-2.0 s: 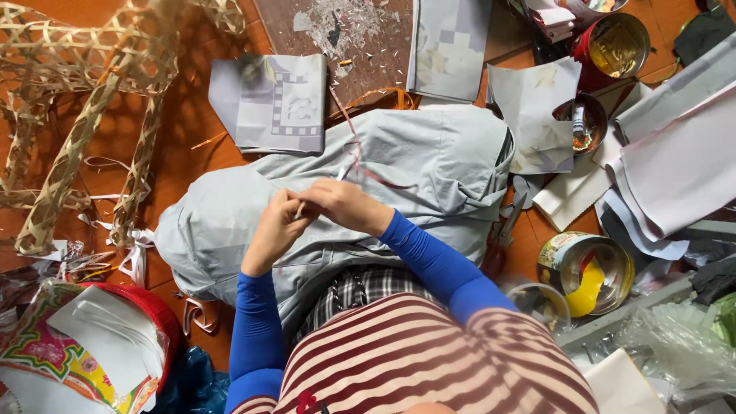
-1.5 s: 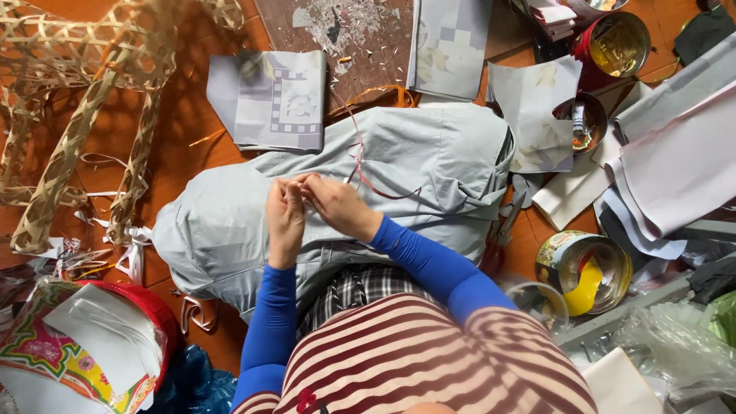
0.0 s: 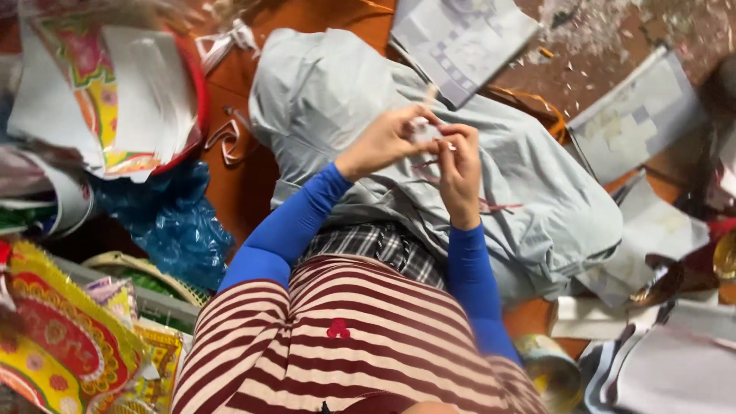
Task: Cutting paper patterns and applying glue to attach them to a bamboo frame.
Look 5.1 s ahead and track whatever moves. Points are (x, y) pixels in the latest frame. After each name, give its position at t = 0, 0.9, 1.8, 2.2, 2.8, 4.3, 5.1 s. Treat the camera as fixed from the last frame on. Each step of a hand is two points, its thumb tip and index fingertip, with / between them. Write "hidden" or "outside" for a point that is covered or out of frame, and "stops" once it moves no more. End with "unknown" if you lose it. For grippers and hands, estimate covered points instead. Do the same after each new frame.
thin red-and-white ribbon bundle: (423, 127) (390, 97) (396, 106) (430, 127) (416, 150) (422, 115) (419, 148)
left hand: (430, 131)/(430, 118) (401, 85)/(412, 106) (411, 118)/(404, 112) (419, 136)/(438, 101) (420, 158)/(454, 99) (418, 121)/(417, 127) (418, 150)/(406, 161)
right hand: (441, 142)/(435, 146) (414, 150)/(403, 155) (450, 148)/(450, 140) (435, 154)/(439, 150) (428, 140)/(436, 136) (436, 127)/(429, 134) (429, 143)/(434, 136)

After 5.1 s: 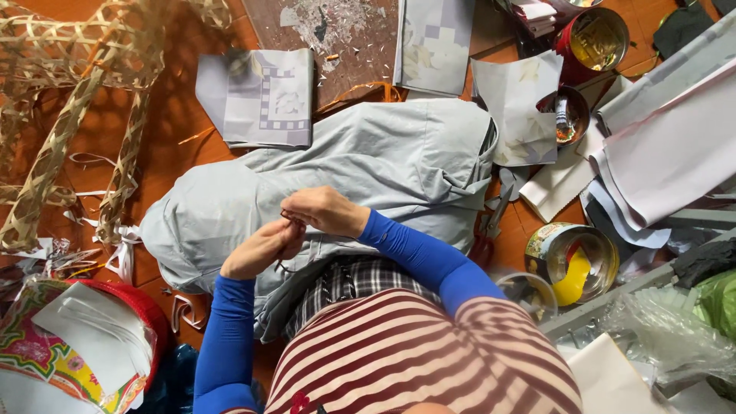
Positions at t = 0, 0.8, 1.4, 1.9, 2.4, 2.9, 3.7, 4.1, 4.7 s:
thin red-and-white ribbon bundle: (290, 225) (280, 192) (319, 229) (282, 180) (275, 174) (279, 167) (271, 177) (291, 176) (168, 236)
left hand: (295, 225)/(295, 239) (270, 198)/(267, 200) (306, 236)/(310, 232) (284, 192)/(280, 195) (278, 179)/(277, 178) (290, 177)/(284, 176) (290, 191)/(275, 175) (289, 195)/(287, 182) (176, 248)/(171, 235)
right hand: (288, 217)/(285, 211) (290, 221)/(291, 217) (304, 215)/(305, 220) (298, 203)/(303, 209) (290, 203)/(292, 194) (299, 195)/(302, 182) (297, 192)/(294, 181) (306, 182)/(302, 174) (317, 176)/(310, 169)

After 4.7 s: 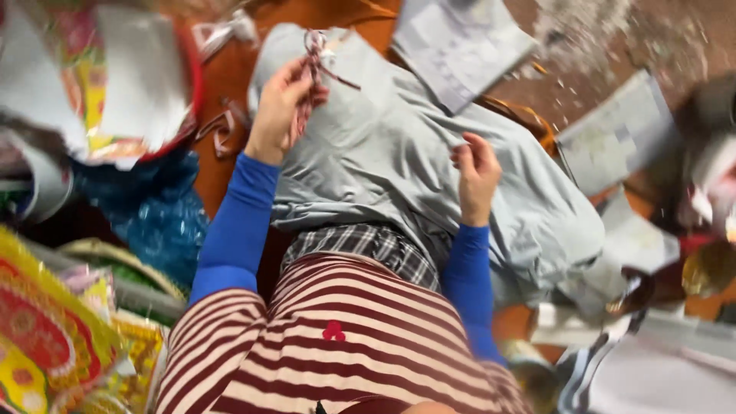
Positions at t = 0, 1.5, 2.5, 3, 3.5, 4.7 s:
long folded grey patterned paper: (460, 46) (489, 61) hidden hidden (192, 124) (260, 90)
left hand: (311, 77)/(316, 61) (435, 66)/(420, 50) unknown
right hand: (465, 145)/(465, 134) (473, 153)/(484, 143) (458, 134)/(459, 130) (462, 137)/(463, 134) (460, 138)/(463, 135) (649, 187)/(662, 173)

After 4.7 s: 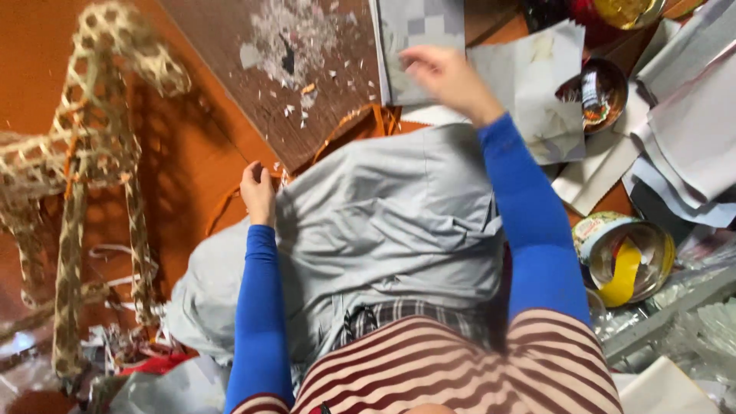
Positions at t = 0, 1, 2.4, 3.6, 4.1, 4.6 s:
grey patterned paper with curved cutout: (531, 94) (531, 94) (531, 94) (366, 134) (316, 172) (301, 201)
left hand: (264, 166)/(259, 159) (258, 166)/(250, 168) (396, 310)/(408, 289) (332, 226)/(306, 173) (275, 196)/(275, 177) (275, 212)/(287, 188)
right hand: (418, 74)/(409, 57) (485, 8)/outside (530, 155)/(533, 144) (329, 195)/(331, 162) outside (377, 212)/(393, 150)

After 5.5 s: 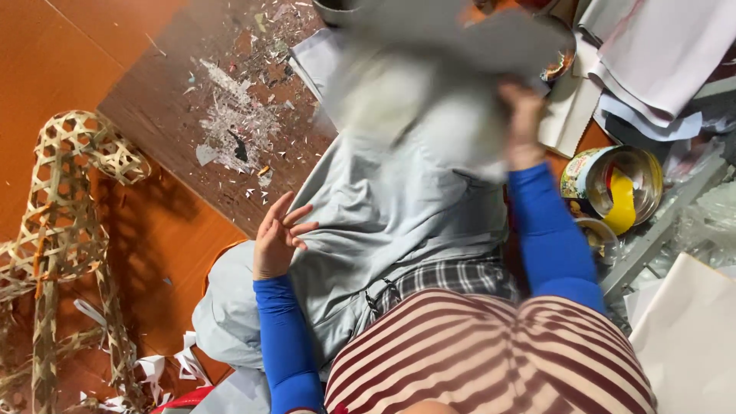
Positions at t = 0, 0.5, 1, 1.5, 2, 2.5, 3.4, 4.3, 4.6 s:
grey patterned paper with curved cutout: (443, 75) (577, 104) stops
grey paper piece with film-strip pattern: (473, 71) (473, 71) (473, 71) (466, 65) (470, 61) (442, 35) (273, 193) (235, 216) (224, 209)
left hand: (274, 220)/(290, 194) (291, 214)/(301, 194) (311, 218)/(315, 207) (308, 215)/(312, 205) (305, 214)/(309, 205) (300, 209)/(304, 198) (266, 208)/(253, 193) (266, 218)/(269, 208) (260, 220)/(261, 209)
right hand: (507, 97)/(497, 96) (557, 150)/(536, 149) (503, 112)/(527, 107) (493, 103)/(519, 78) (501, 84)/(515, 72) (475, 34)/(481, 37) (321, 142)/(305, 116) (313, 175)/(303, 128) (309, 165)/(299, 151)

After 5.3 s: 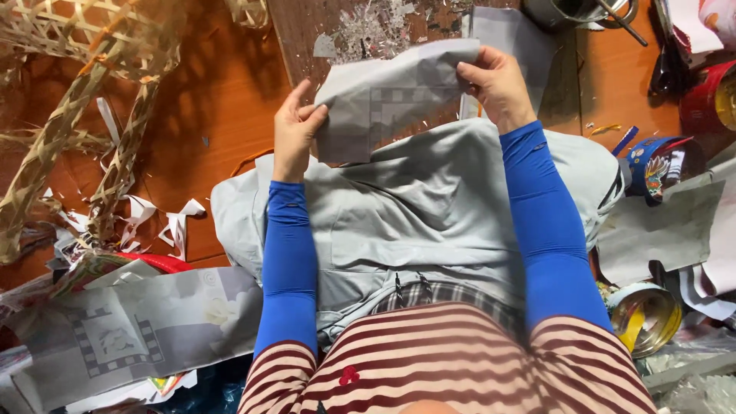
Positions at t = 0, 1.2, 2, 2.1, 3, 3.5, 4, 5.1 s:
grey paper piece with film-strip pattern: (391, 98) (377, 87) (366, 81) (365, 82) (363, 77) (363, 75) (364, 76) (356, 67)
wooden glue stick: (623, 23) (647, 10) outside outside (587, 23) outside (616, 1) (517, 54)
left hand: (324, 109)/(308, 78) (335, 101)/(311, 77) (331, 121)/(304, 91) (332, 122)/(315, 93) (335, 118)/(324, 94) (335, 115)/(325, 92) (337, 116)/(329, 95) (325, 105)/(317, 84)
right hand: (460, 65)/(459, 52) (591, 20)/(593, 16) (630, 18)/(624, 18) (640, 12)/(636, 16) (568, 70)/(572, 56) (579, 60)/(586, 50) (587, 58)/(584, 54) (528, 86)/(520, 73)

